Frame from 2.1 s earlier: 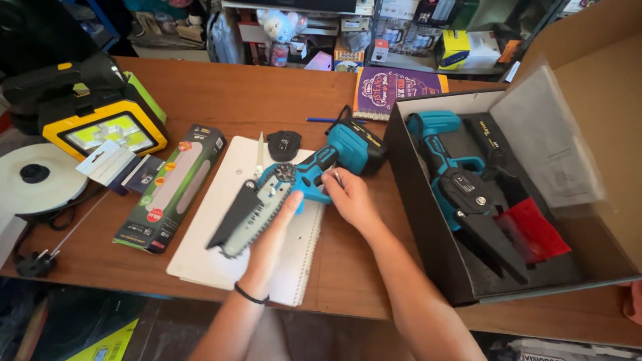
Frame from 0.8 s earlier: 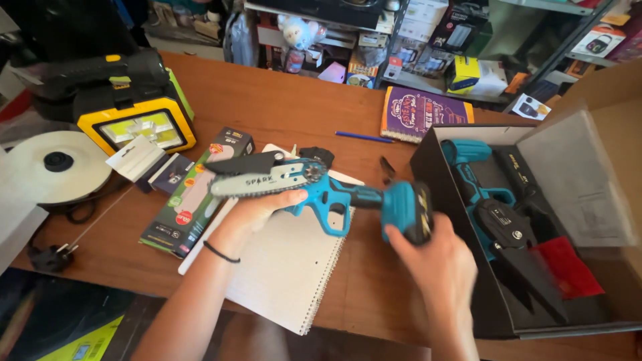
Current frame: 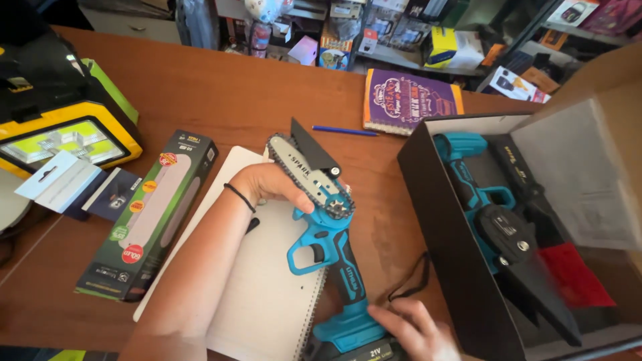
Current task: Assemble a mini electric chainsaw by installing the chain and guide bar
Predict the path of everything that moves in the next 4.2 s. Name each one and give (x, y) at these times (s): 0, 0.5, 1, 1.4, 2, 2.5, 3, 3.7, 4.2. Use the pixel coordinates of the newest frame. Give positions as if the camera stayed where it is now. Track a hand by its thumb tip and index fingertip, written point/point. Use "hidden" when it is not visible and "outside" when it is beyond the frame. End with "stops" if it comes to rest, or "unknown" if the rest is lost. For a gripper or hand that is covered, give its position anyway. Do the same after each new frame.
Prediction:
teal mini chainsaw body: (337, 241) (330, 236) (327, 230) (328, 234) (323, 230) stops
grey guide bar with chain: (303, 170) (294, 165) (292, 163) (296, 162) (297, 160) (297, 161) (298, 162) (300, 163) (295, 161)
thin metal screwdriver shaft: hidden (376, 177) (359, 183) (359, 188) hidden hidden (350, 230) (344, 234) (350, 223)
left hand: (311, 211)/(342, 188) (310, 206)/(324, 175) (306, 177)/(305, 153) (290, 161)/(293, 156) (290, 157)/(292, 157) (288, 156)/(292, 157) (289, 157)/(293, 158) (293, 160)/(296, 159) (288, 156)/(292, 156)
right hand: (379, 349)/(372, 310) (345, 184)/(357, 162) (330, 190)/(342, 184) (333, 198)/(340, 189) (334, 209)/(329, 202) (326, 215)/(326, 207) (332, 214)/(334, 210) (326, 218)/(329, 216) (325, 212)/(325, 201)

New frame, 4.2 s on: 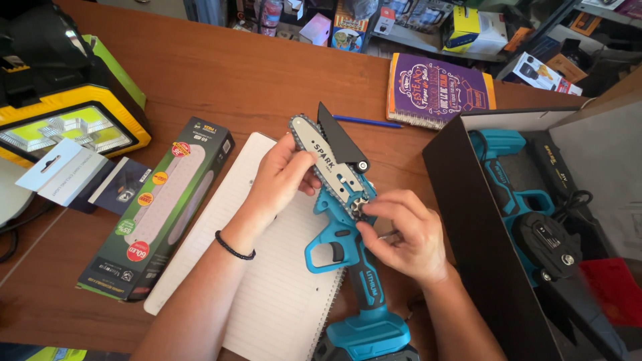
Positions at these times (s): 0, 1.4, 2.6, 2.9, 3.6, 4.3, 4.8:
thin metal screwdriver shaft: (388, 236) (390, 238) hidden hidden hidden hidden (391, 219)
left hand: (316, 154)/(319, 154) (331, 159)/(320, 144) (328, 163)/(315, 143) (328, 162)/(315, 140) (331, 163)/(316, 137) (327, 163)/(314, 139) (324, 153)/(313, 140)
right hand: (359, 221)/(360, 209) (357, 224)/(358, 199) (364, 165)/(385, 132) (325, 146)/(338, 128) (360, 131)/(345, 126) (368, 203)/(364, 183) (369, 207)/(370, 188)

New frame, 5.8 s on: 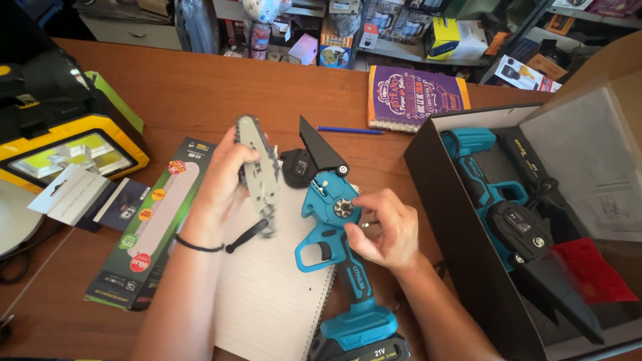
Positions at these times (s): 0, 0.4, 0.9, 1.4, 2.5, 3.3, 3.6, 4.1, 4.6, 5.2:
grey guide bar with chain: (259, 170) (279, 194) (280, 207) stops
thin metal screwdriver shaft: (370, 224) (364, 222) hidden hidden (372, 193) (348, 195) (332, 170) (288, 146) (289, 155) (289, 156)
left hand: (260, 149)/(258, 133) (288, 187)/(274, 179) (309, 175)/(313, 171) (313, 183)/(313, 182) (310, 166)/(309, 177) (340, 198)/(347, 191) (325, 175)/(328, 171) (297, 152)/(292, 145) (297, 155)/(299, 150) (296, 156)/(299, 150)
right hand: (344, 228)/(353, 205) (341, 230)/(348, 206) (355, 206)/(346, 198) (345, 213)/(339, 201) (347, 220)/(337, 209) (371, 197)/(374, 187) (365, 197)/(376, 174) (342, 209)/(342, 198) stops

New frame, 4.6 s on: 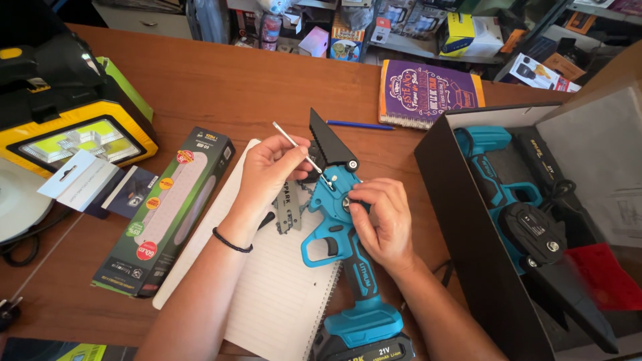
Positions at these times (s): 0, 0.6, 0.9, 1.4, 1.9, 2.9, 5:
left hand: (307, 149)/(308, 143) (305, 150)/(308, 144) (306, 151)/(309, 145) (309, 153)/(294, 127) (308, 157)/(286, 116) (289, 139)/(280, 120) (294, 136)/(301, 127)

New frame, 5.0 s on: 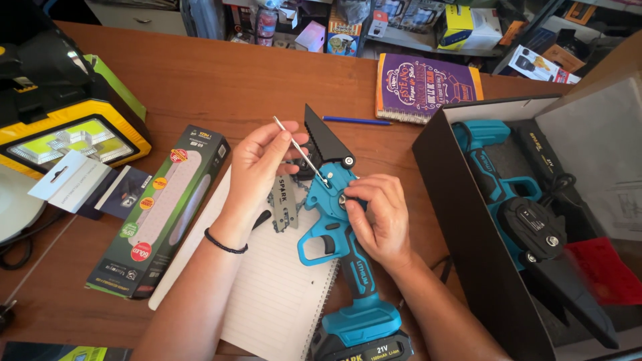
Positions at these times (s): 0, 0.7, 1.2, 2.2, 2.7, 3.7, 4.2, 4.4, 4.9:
left hand: (287, 133)/(295, 123) (292, 133)/(297, 131) (295, 136)/(292, 140) (301, 141)/(300, 140) (302, 142)/(299, 145) (301, 142)/(295, 150) (301, 141)/(303, 144) (293, 137)/(308, 144) (301, 143)/(300, 145)

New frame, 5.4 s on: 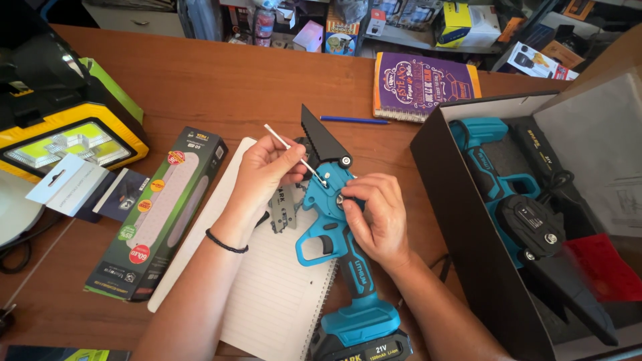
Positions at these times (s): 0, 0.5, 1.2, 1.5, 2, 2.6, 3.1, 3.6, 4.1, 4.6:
grey guide bar with chain: (282, 199) (282, 199) (282, 199) (282, 199) (282, 199) (282, 199) (282, 199) (276, 197) (267, 202) (395, 226)
thin metal screwdriver shaft: (292, 150) (290, 150) (292, 149) (296, 148) (292, 152) (263, 136) (262, 140) (261, 144) hidden hidden
left hand: (302, 146)/(297, 148) (304, 144)/(293, 155) (296, 143)/(306, 144) (299, 145)/(307, 147) (304, 147)/(297, 157) (272, 126)/(276, 146) (254, 156)/(236, 161) (279, 165)/(270, 156) (266, 152)/(259, 138) (343, 162)/(339, 149)
right hand: (345, 202)/(343, 190) (346, 201)/(344, 190) (346, 201)/(344, 190) (345, 201)/(343, 190) (346, 200)/(344, 190) (346, 200)/(344, 189) (345, 201)/(343, 190) (343, 201)/(342, 191) (351, 199)/(348, 186) (350, 223)/(347, 197)

